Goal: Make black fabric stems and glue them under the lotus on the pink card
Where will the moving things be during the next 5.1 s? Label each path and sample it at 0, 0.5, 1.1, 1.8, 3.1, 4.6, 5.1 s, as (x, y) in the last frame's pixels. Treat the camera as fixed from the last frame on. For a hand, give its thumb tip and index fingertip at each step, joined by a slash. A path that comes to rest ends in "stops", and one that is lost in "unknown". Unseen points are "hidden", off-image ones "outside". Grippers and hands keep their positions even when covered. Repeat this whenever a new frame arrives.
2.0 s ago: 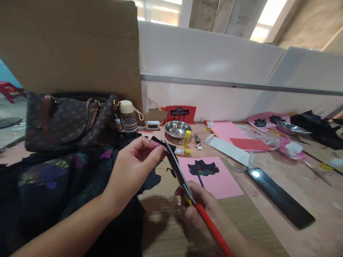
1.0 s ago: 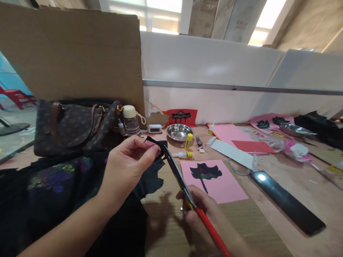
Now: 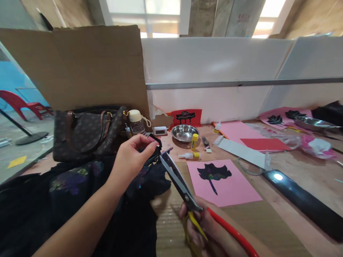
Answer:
red and yellow handled scissors: (191, 203) (194, 198) (197, 196) (198, 198) (218, 181) (202, 199) (203, 199)
black fabric strip with pink backing: (155, 140) (167, 149) (169, 149) (167, 146) (196, 179) (172, 153) (175, 156)
left hand: (159, 142)/(153, 146) (171, 152)/(168, 156) (174, 154)/(170, 160) (173, 151)/(167, 154) (203, 184)/(194, 190) (181, 157)/(176, 164) (182, 159)/(178, 166)
right hand: (201, 208)/(178, 215) (201, 197)/(184, 213) (200, 196)/(186, 207) (204, 206)/(187, 207) (197, 186)/(202, 177) (192, 218)/(189, 196) (194, 213)/(189, 194)

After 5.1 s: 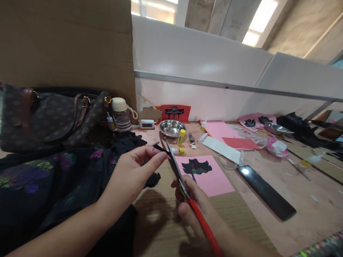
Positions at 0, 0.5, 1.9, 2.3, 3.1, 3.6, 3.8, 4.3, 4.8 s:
red and yellow handled scissors: (185, 192) (185, 192) (194, 180) (200, 181) (197, 183) (190, 191) (188, 192) (183, 195) (183, 194)
black fabric strip with pink backing: (160, 149) (160, 149) (173, 165) (180, 178) (142, 179) (163, 158) (165, 156) stops
left hand: (168, 153)/(163, 159) (168, 153)/(163, 159) (178, 169)/(171, 177) (184, 182)/(180, 189) (154, 190)/(146, 187) (170, 158)/(161, 169) (166, 157)/(161, 166) (166, 157)/(164, 163) (166, 156)/(164, 163)
right hand: (175, 207)/(172, 188) (176, 201)/(172, 188) (182, 184)/(181, 175) (179, 186)/(185, 173) (181, 183)/(183, 177) (181, 199)/(175, 183) unknown

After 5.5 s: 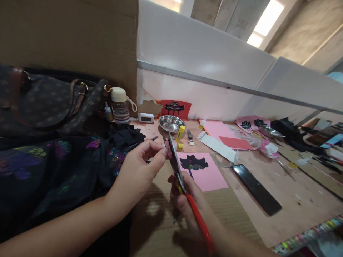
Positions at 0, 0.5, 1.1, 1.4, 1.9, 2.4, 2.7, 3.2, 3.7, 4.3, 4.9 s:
red and yellow handled scissors: (183, 188) (183, 188) (183, 189) (183, 189) (184, 190) (184, 190) (185, 189) (184, 190) (184, 190) (185, 191) (188, 178)
left hand: (168, 150)/(167, 157) (168, 149)/(166, 156) (168, 149)/(165, 157) (168, 150)/(165, 158) (170, 149)/(166, 157) (170, 148)/(166, 158) (168, 149)/(164, 159) (167, 149)/(165, 158) (167, 149)/(166, 159) (168, 150)/(166, 159) (164, 144)/(162, 153)
right hand: (177, 195)/(170, 183) (179, 195)/(169, 186) (176, 195)/(170, 182) (174, 197)/(170, 181) (176, 197)/(170, 180) (173, 197)/(168, 185) (177, 194)/(169, 187) (175, 197)/(168, 188) (174, 197)/(168, 186) (177, 198)/(168, 188) (174, 183)/(173, 175)

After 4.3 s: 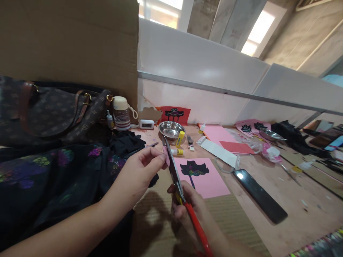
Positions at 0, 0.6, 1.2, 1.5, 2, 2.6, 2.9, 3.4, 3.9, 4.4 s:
red and yellow handled scissors: (182, 197) (185, 185) (223, 197) (235, 191) (219, 188) stops
black fabric strip with pink backing: (166, 156) (162, 151) (149, 137) (151, 151) (142, 153) stops
small black fabric scrap: hidden (152, 180) (152, 180) (152, 180) (152, 180) (150, 181) (151, 179) (153, 184) (161, 186) (137, 199)
left hand: (167, 157)/(165, 166) (162, 151)/(161, 160) (152, 139)/(149, 145) (154, 153)/(150, 155) (144, 152)/(144, 151) (144, 152)/(145, 151) (145, 153)/(145, 154) (144, 153)/(144, 155) (143, 156)/(142, 159) (144, 152)/(143, 155)
right hand: (176, 206)/(168, 195) (173, 190)/(172, 181) (225, 205)/(217, 187) (236, 196)/(235, 182) (195, 184)/(190, 187) (147, 173)/(143, 173) (155, 164)/(153, 166) (161, 162)/(164, 164) (162, 173)/(163, 174) (159, 184)/(150, 180)

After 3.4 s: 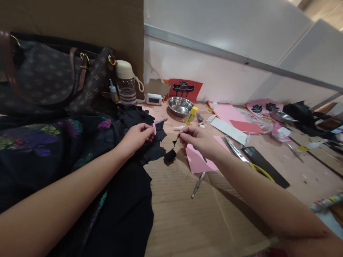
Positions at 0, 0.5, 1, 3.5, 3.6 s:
small black fabric scrap: (170, 156) (185, 157) (158, 168) hidden hidden
right hand: (178, 135)/(180, 138) (186, 143)/(186, 145) (180, 155)/(170, 151) (201, 129)/(199, 123) (199, 121)/(199, 115)

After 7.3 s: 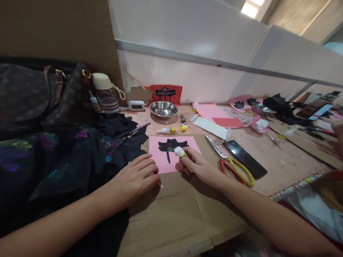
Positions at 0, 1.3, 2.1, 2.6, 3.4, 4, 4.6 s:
black fabric strip with pink backing: (161, 186) hidden (159, 185) (155, 179) (154, 180) (155, 181) (161, 183)
yellow glue stick: (183, 158) (171, 172) (172, 170) (174, 174) (174, 177) (171, 179) (177, 193)
left hand: (157, 178)/(160, 181) (158, 179)/(158, 174) (163, 175)/(159, 170) (164, 181)/(163, 176) (165, 180)/(163, 174) (167, 186)/(166, 176) (149, 188)/(156, 185)
right hand: (178, 157)/(177, 158) (183, 165)/(172, 168) (179, 178)/(173, 161) (185, 172)/(172, 165) (177, 191)/(170, 171) (176, 184)/(171, 175) (175, 199)/(166, 193)

